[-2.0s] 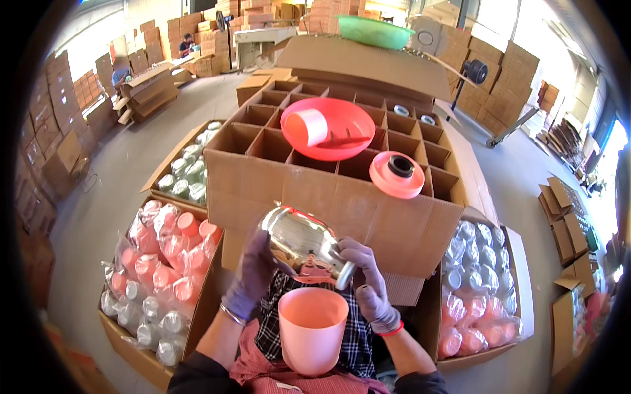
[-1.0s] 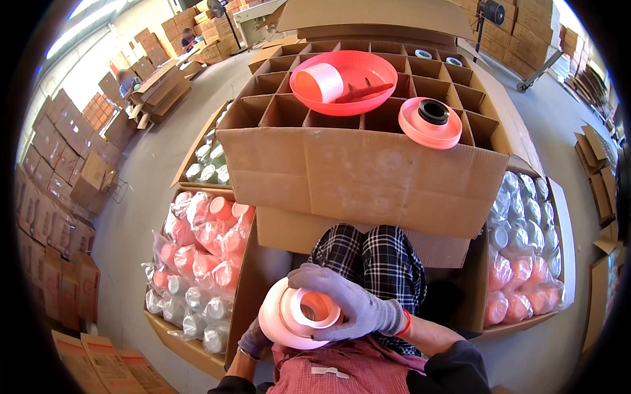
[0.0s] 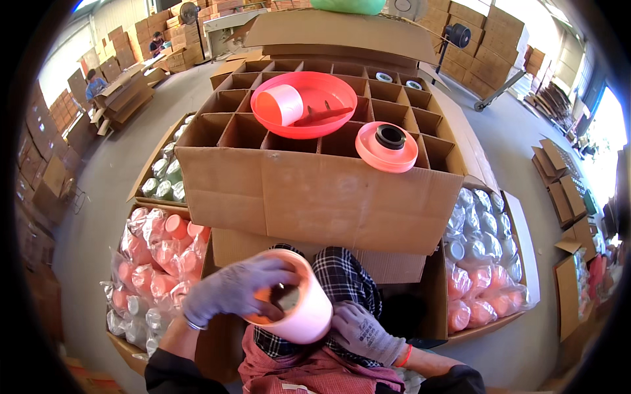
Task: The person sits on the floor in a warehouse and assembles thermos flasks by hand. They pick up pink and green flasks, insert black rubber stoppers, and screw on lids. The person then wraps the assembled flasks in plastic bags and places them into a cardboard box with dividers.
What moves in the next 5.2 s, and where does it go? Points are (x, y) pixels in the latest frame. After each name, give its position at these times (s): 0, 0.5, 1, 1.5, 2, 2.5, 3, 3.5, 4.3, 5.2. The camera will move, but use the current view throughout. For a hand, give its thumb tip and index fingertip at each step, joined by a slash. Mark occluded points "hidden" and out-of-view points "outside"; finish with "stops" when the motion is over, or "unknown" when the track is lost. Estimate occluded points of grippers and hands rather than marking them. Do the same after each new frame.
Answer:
pink thermos flask body: (294, 299) (314, 344) (313, 344) (313, 344) (313, 344) (313, 344) (318, 344) (336, 349) (354, 328) (327, 312)
silver glass flask liner: (286, 295) (322, 330) (316, 330) (316, 330) (316, 330) hidden hidden hidden hidden hidden
pink flask base with black plug: (386, 146) (388, 159) (341, 227) (324, 241) (315, 266) (338, 293) (316, 317) (368, 340) (403, 332) (374, 292)
left hand: (278, 312)/(295, 278) (331, 324)/(335, 305) (344, 256)/(335, 216) (328, 280)/(324, 241) (279, 247)/(324, 251) (322, 332)/(343, 305) (305, 352)/(319, 315) (313, 331)/(318, 325) (338, 338)/(341, 326) (300, 290)/(304, 279)
right hand: (334, 333)/(334, 315) (393, 167)/(382, 141) (355, 227)/(341, 237) (331, 251)/(323, 238) (340, 267)/(314, 269) (340, 282)/(326, 270) (321, 300)/(311, 291) (376, 363)/(391, 337) (391, 313)/(379, 307) (372, 293)/(361, 253)

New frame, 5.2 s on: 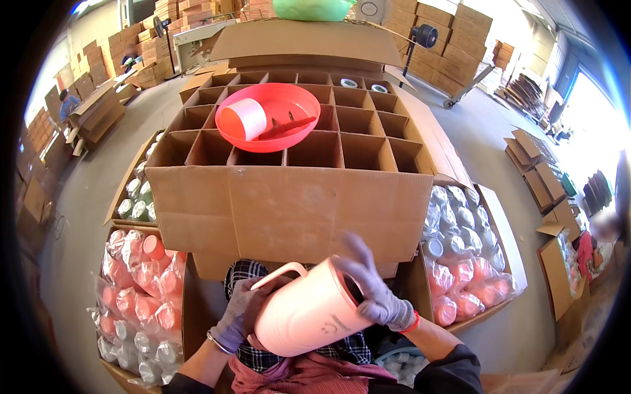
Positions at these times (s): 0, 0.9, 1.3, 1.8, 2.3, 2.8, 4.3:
pink thermos flask body: (308, 311) (228, 283) (227, 286) (240, 296) (248, 294) (244, 292) (235, 293)
pink flask base with black plug: (353, 289) (263, 260) (269, 275) (285, 289) (300, 288) (283, 286) hidden
red pronged wrench: (288, 126) (287, 121) (327, 132) (324, 207) (321, 276) (314, 301) hidden
left hand: (281, 292)/(284, 281) (202, 268)/(213, 270) (217, 268)/(225, 274) (240, 259)/(252, 268) (223, 276)/(231, 272) (227, 267)/(234, 267) (221, 332)/(226, 320)
right hand: (351, 290)/(337, 251) (285, 122)/(290, 112) (303, 155)/(313, 149) (302, 293)/(292, 286) (296, 292)/(304, 288) (302, 283)/(294, 281) (399, 362)/(408, 361)

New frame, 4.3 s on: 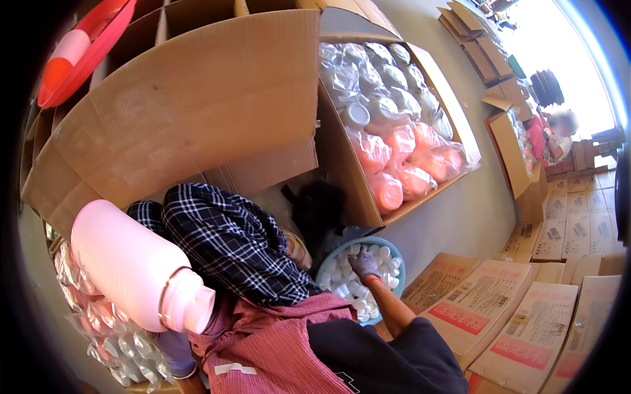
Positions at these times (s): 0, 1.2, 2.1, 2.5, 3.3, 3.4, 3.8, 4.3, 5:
pink thermos flask body: (133, 264) (112, 272) (88, 277) (61, 285) (51, 281) (42, 287) (134, 312) (175, 319) (187, 335)
pink cup lid: (65, 59) (65, 59) (65, 59) (56, 76) (89, 230) (93, 212) (122, 182) (176, 259) (177, 258)
white flask stopper: hidden (169, 229) (112, 240) (98, 224) hidden hidden hidden hidden hidden
left hand: (149, 312)/(148, 293) (177, 272)/(165, 251) (133, 291)/(128, 266) (104, 295)/(97, 278) (98, 291)/(90, 270) (109, 286)/(94, 272) (141, 282)/(117, 263) (112, 277)/(107, 267) (67, 268)/(63, 252)
right hand: (350, 256)/(360, 251) (158, 259)/(158, 190) (105, 257)/(91, 220) unknown

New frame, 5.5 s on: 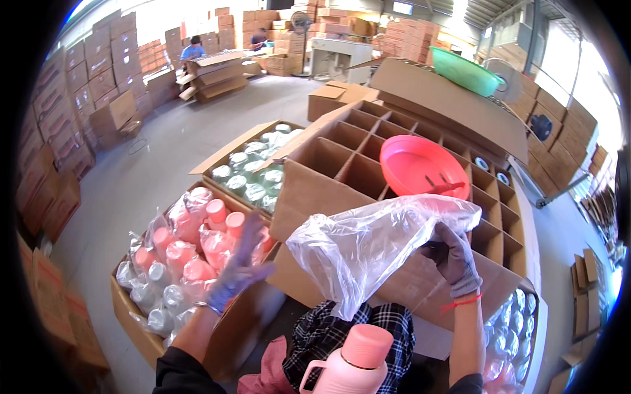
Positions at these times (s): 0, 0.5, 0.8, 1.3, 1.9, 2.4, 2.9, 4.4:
pink thermos flask body: (349, 377) (349, 377) (349, 377) (350, 383) (334, 382) (196, 349) outside (144, 295)
pink cup lid: (367, 346) (367, 346) (367, 346) (365, 344) (360, 342) (182, 292) (169, 371) (147, 262)
clear plastic bag: (380, 241) (451, 280) (396, 321) (365, 373) (326, 384) (175, 366) outside (141, 294)
left hand: (268, 261)/(259, 218) (363, 294)/(371, 286) (333, 360)/(339, 333) outside/(295, 387) (318, 385)/(316, 372) (178, 328)/(177, 308) (161, 390)/(161, 377) (173, 297)/(173, 287)
right hand: (438, 226)/(428, 220) (426, 305)/(440, 289) (394, 375)/(403, 370) outside outside outside (293, 368)/(291, 363) (278, 347)/(283, 338)

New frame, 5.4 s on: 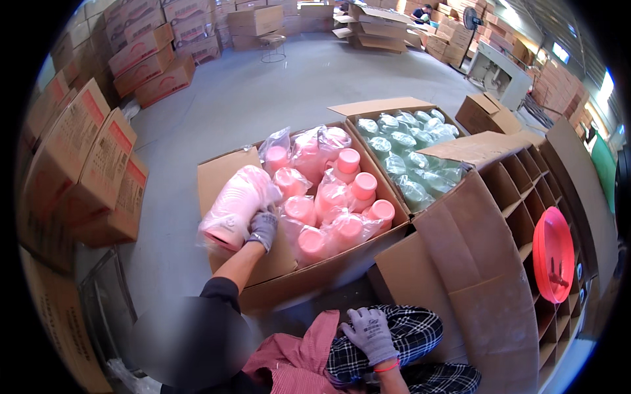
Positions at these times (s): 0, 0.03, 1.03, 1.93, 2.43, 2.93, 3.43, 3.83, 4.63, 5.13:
pink thermos flask body: (237, 209) (238, 208) (247, 204) (247, 204) (247, 204) (222, 210) (244, 230) (260, 224) stops
pink cup lid: (254, 179) (254, 177) (251, 169) (251, 169) (251, 169) (229, 178) (248, 188) (298, 175) stops
clear plastic bag: (237, 209) (238, 208) (248, 204) (248, 204) (248, 204) (222, 210) (244, 230) (259, 224) stops
cardboard box of pink and grey flasks: (304, 207) (306, 207) (318, 191) (316, 199) (307, 200) (305, 207) stops
cardboard box of green flasks: (407, 155) (407, 155) (415, 153) (418, 161) (420, 162) (428, 161) stops
bunch of clear plastic bags: hidden hidden (429, 186) (429, 186) (429, 186) (429, 186) (429, 186) (429, 186) (435, 178) (443, 178)
left hand: (266, 217)/(264, 206) (266, 214)/(264, 201) (414, 222)/(414, 220) (400, 229)/(399, 226) (393, 228)/(395, 222) (233, 201)/(201, 194) (250, 233)/(216, 203) (403, 212)/(400, 176) (392, 195)/(391, 187) (406, 161)/(407, 159)
right hand: (342, 325)/(352, 316) (342, 325)/(352, 316) (451, 182)/(465, 187) (478, 175)/(484, 178) (489, 169)/(494, 169) (502, 171)/(507, 170) (494, 168)/(498, 166) (427, 200)/(419, 175) (449, 178)/(449, 179) (448, 194)/(451, 194)

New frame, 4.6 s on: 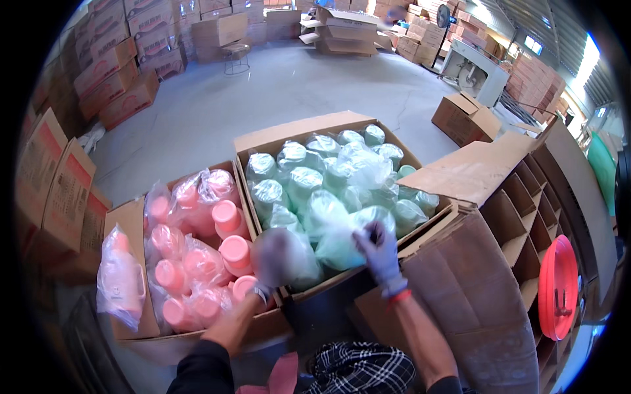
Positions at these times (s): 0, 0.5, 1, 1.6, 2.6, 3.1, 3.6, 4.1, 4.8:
bunch of clear plastic bags: (337, 231) (341, 235) (355, 259) (389, 281) (394, 296) (427, 391) outside outside outside
green cup lid: hidden hidden hidden (305, 268) (305, 268) (286, 236) (349, 376) outside outside
green thermos flask body: hidden hidden hidden (306, 278) (306, 278) (306, 278) (306, 278) (298, 271) (318, 252)
left hand: (285, 249)/(283, 238) (283, 208)/(286, 204) (347, 275)/(356, 267) (264, 228)/(270, 226) (355, 306)/(370, 292) (280, 242)/(290, 215) (328, 365)/(340, 346) (304, 265)/(299, 239) (229, 243)/(237, 227)
right hand: (354, 233)/(359, 233) (360, 256)/(364, 255) (376, 295)/(375, 281) (412, 350)/(421, 337) (437, 345)/(447, 333) outside outside outside outside

